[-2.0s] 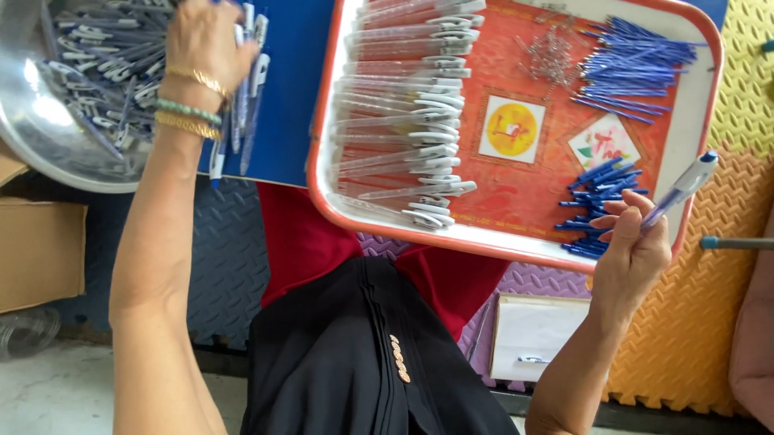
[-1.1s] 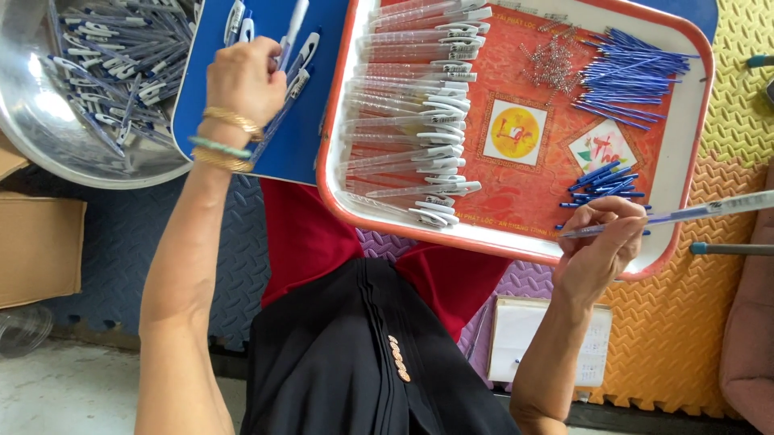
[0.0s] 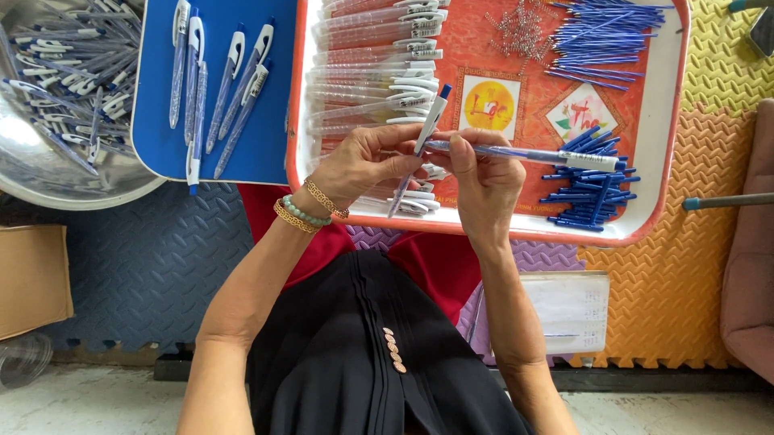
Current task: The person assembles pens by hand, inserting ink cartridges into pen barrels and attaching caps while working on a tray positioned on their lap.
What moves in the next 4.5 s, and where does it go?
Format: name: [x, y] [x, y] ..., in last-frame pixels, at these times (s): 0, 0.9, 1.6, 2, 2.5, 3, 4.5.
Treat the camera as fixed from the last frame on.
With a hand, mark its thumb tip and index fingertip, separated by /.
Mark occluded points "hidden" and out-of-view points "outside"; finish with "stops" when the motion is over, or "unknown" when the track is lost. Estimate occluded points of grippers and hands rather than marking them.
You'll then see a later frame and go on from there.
blue and white click pen: [526, 155] [583, 130] [729, 78] [656, 119] [576, 58] [619, 58] [583, 167]
blue and white click pen: [420, 147] [435, 171] [435, 90] [449, 71] [430, 52] [495, 68] hidden
thin blue ink refill: hidden hidden [508, 93] [535, 88] [547, 103] [590, 82] hidden
left hand: [423, 162]/[434, 122] [438, 179]/[454, 144] [440, 91]/[444, 98] [462, 62]/[473, 72] [450, 53]/[455, 59] [491, 78]/[496, 81] [228, 107]/[231, 92]
right hand: [456, 138]/[448, 135] [502, 117]/[481, 113] [689, 78]/[661, 87] [648, 138]/[644, 137] [553, 88]/[544, 93] [591, 69]/[585, 77] [560, 172]/[533, 179]

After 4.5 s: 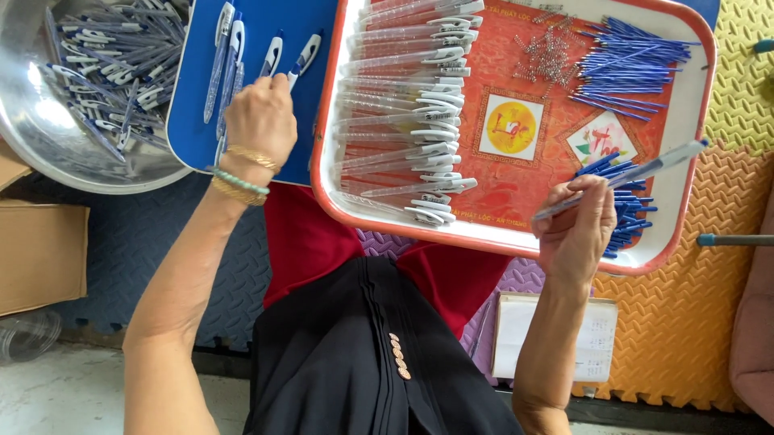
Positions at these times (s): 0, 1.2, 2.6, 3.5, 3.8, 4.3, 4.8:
blue and white click pen: [623, 179] [521, 181] [534, 202] [581, 212] [554, 144] [755, 157] [611, 137]
blue and white click pen: hidden [416, 179] [434, 186] [443, 188] [453, 214] [452, 244] [460, 236]
left hand: [278, 98]/[283, 85] [420, 179]/[438, 156] [438, 188]/[454, 164] [448, 192]/[462, 160] [453, 224]/[477, 180] [451, 247]/[493, 200] [459, 237]/[506, 192]
right hand: [599, 183]/[571, 188] [457, 164]/[464, 161] [466, 174]/[477, 177] [514, 167]/[494, 177] [501, 156]/[489, 166] [688, 163]/[671, 176] [558, 150]/[548, 157]

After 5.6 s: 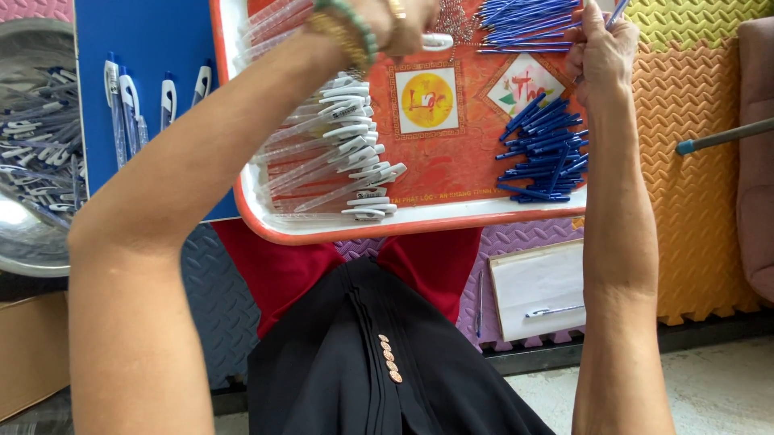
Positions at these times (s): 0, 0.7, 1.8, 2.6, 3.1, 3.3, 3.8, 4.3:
blue and white click pen: [618, 12] [637, 20] [445, 131] [421, 206] [476, 87] [472, 42] [630, 84] [508, 26]
blue and white click pen: [399, 42] [268, 75] stops
blue and white click pen: [200, 94] [200, 94] [338, 155] [350, 160] [370, 182] [384, 196] [402, 210] [415, 171]
thin blue ink refill: hidden hidden hidden hidden hidden hidden [460, 121] [474, 90]
left hand: [399, 38]/[414, 36] [207, 117]/[189, 96] [346, 165]/[355, 120] [361, 162]/[362, 123] [378, 189]/[396, 132] [387, 206]/[412, 147] [409, 212]/[440, 150] [425, 166]/[458, 117]
right hand: outside/[576, 20] [586, 41]/[558, 55] [359, 138]/[369, 133] [359, 152]/[363, 158] [404, 109]/[391, 105] [435, 90]/[429, 115] [612, 114]/[603, 121] [494, 56]/[481, 73]

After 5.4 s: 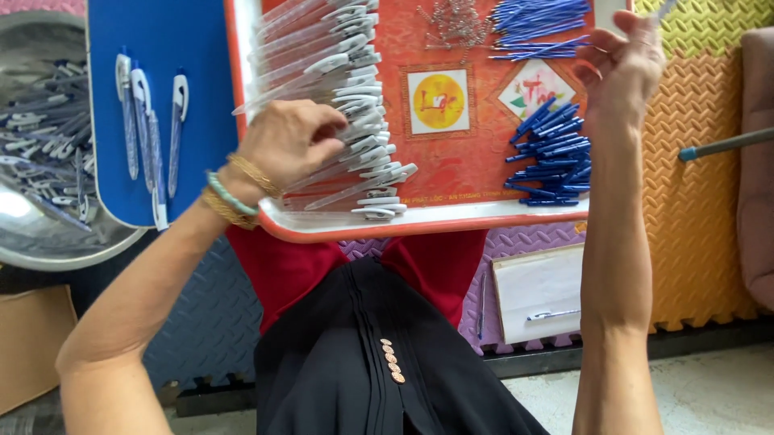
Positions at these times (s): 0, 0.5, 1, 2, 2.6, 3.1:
blue and white click pen: [663, 12] [617, 67] [549, 114] [484, 152] [482, 156] [501, 180]
blue and white click pen: [177, 133] [177, 133] [214, 122] [356, 176] [367, 178] [371, 190]
left hand: [341, 142]/[346, 124] [194, 124]/[172, 107] [220, 122]/[217, 102] [367, 176]/[385, 136] [382, 180]/[391, 140] [383, 186]/[396, 154]
right hand: [646, 21]/[613, 20] [623, 68]/[576, 72] [512, 113]/[487, 132] [403, 149]/[412, 144] [396, 154]/[404, 150] [428, 156]/[417, 164]

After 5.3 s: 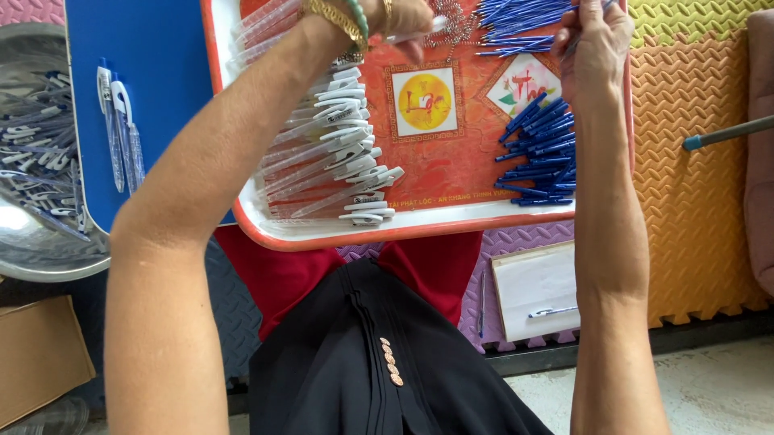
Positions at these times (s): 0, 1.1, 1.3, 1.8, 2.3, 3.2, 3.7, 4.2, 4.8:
blue and white click pen: [593, 18] [585, 11] [423, 14] [415, 115] [432, 53] [298, 13] [322, 120] [387, 106] [457, 187]
blue and white click pen: [138, 163] [138, 163] [138, 163] [132, 185] [126, 202] [98, 196] [151, 195] [269, 220] [328, 193]
right hand: outside/[580, 3] [550, 36]/[527, 41] [406, 47]/[392, 34] [422, 142]/[420, 145] [430, 84]/[440, 90] [304, 28]/[313, 37] [293, 167]/[286, 173] [371, 161]/[361, 160] [389, 166]/[386, 173]

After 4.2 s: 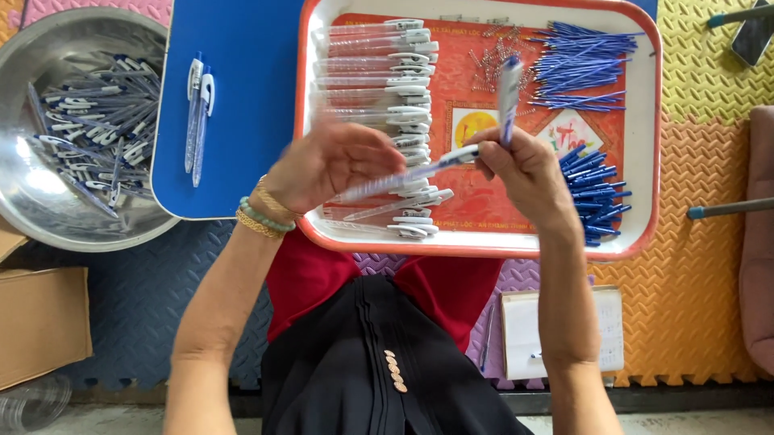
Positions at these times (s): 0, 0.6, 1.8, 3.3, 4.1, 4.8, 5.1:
blue and white click pen: [508, 103] [557, 180] [543, 214] [535, 81] [614, 80] [606, 107] [580, 133]
blue and white click pen: [409, 176] [440, 170] [445, 181] [457, 154] [444, 47] hidden hidden
thin blue ink refill: hidden hidden hidden [511, 99] [599, 82] hidden hidden
left hand: [328, 125]/[391, 152] [436, 187]/[451, 155] [455, 190]/[461, 161] [474, 146]/[481, 149] [457, 76]/[444, 88] [357, 180]/[360, 156] [188, 105]/[159, 93]
right hand: [481, 148]/[469, 147] [495, 155]/[489, 161] [476, 168]/[469, 177] [511, 110]/[490, 114] [587, 80]/[575, 88] [600, 111]/[567, 127] [576, 146]/[537, 154]

